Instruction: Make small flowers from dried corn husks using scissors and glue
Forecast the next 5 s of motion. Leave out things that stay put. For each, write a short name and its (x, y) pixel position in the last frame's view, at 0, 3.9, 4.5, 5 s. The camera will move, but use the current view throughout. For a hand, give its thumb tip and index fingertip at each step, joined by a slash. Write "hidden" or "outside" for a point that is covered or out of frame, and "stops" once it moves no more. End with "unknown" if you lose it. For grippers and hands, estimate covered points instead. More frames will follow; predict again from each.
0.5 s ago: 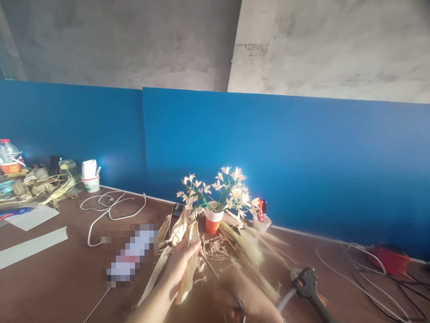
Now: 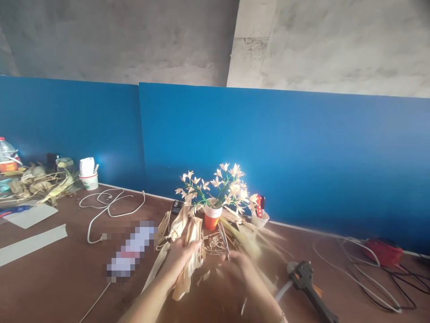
scissors: (226, 249) (210, 269) (210, 275) (210, 280)
left hand: (200, 238)/(198, 243) (193, 233)/(197, 244) (199, 237)/(193, 250) (194, 231)/(189, 243)
right hand: (222, 259)/(221, 265) (203, 286)/(203, 290) unknown

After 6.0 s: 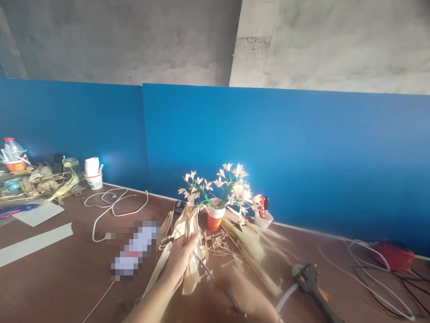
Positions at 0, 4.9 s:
left hand: (201, 233)/(199, 245) (200, 237)/(199, 235)
right hand: (215, 301)/(210, 304) (216, 296)/(212, 293)

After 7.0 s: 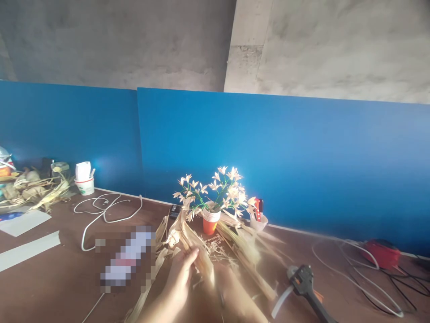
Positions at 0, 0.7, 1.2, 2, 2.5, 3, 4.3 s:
scissors: (217, 282) (228, 251) (226, 250) (228, 249) (227, 249) (215, 274) (223, 255)
dried corn husk piece: (202, 257) (207, 262) (206, 262) (207, 269) (208, 269) (202, 272) (203, 274)
left hand: (202, 248)/(200, 252) (212, 257)/(212, 257) (213, 253)/(210, 257) (210, 253)/(209, 254) (200, 256)/(196, 253) (201, 255)/(194, 250) (215, 260)/(215, 254)
right hand: (206, 286)/(203, 278) (214, 258)/(219, 254) (214, 256)/(218, 255) (217, 265)/(220, 257) (217, 263)/(216, 259) (209, 298)/(207, 298) (210, 265)/(213, 260)

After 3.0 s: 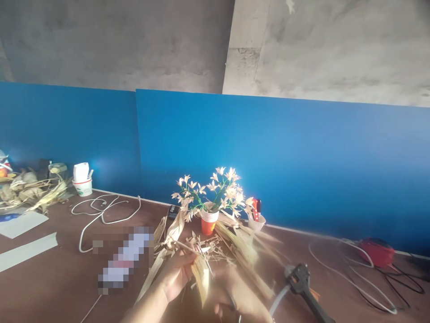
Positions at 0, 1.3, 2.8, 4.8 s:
scissors: (212, 274) (221, 254) (224, 295) (205, 274)
dried corn husk piece: (200, 272) (201, 273) (179, 279) hidden
left hand: (198, 255)/(192, 250) (212, 260)/(213, 254) (201, 264)/(199, 259) unknown
right hand: (207, 297)/(204, 298) (208, 265)/(211, 260) (219, 319)/(217, 319) (192, 288)/(191, 281)

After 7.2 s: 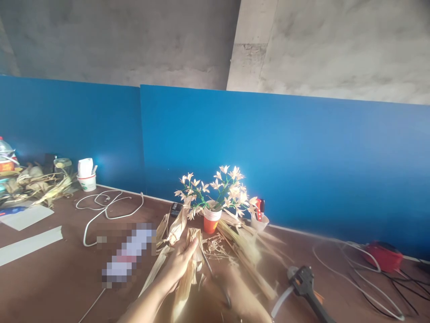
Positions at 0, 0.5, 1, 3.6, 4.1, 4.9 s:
scissors: hidden (214, 275) hidden (207, 289) (207, 290) (214, 278)
dried corn husk piece: (187, 275) (186, 278) (188, 279) hidden (195, 281) (187, 278)
left hand: (198, 239)/(196, 254) (200, 243)/(196, 240) (200, 243)/(193, 245) unknown

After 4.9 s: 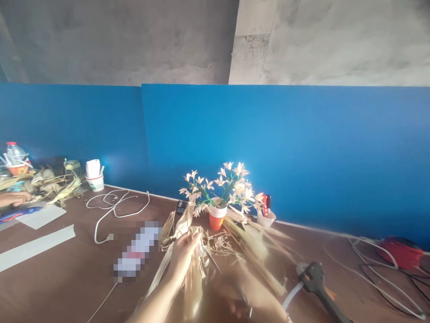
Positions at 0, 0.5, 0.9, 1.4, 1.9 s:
scissors: (221, 274) (222, 274) (223, 274) (228, 249) (222, 259)
dried corn husk piece: (194, 274) (191, 277) (192, 278) (206, 280) hidden
left hand: (203, 233)/(195, 246) (208, 238)/(197, 252) (209, 239)/(196, 253) (214, 247)/(209, 256) unknown
right hand: (218, 293)/(216, 295) (224, 296)/(222, 296) (226, 296)/(226, 297) (212, 260)/(218, 257) (215, 265)/(218, 268)

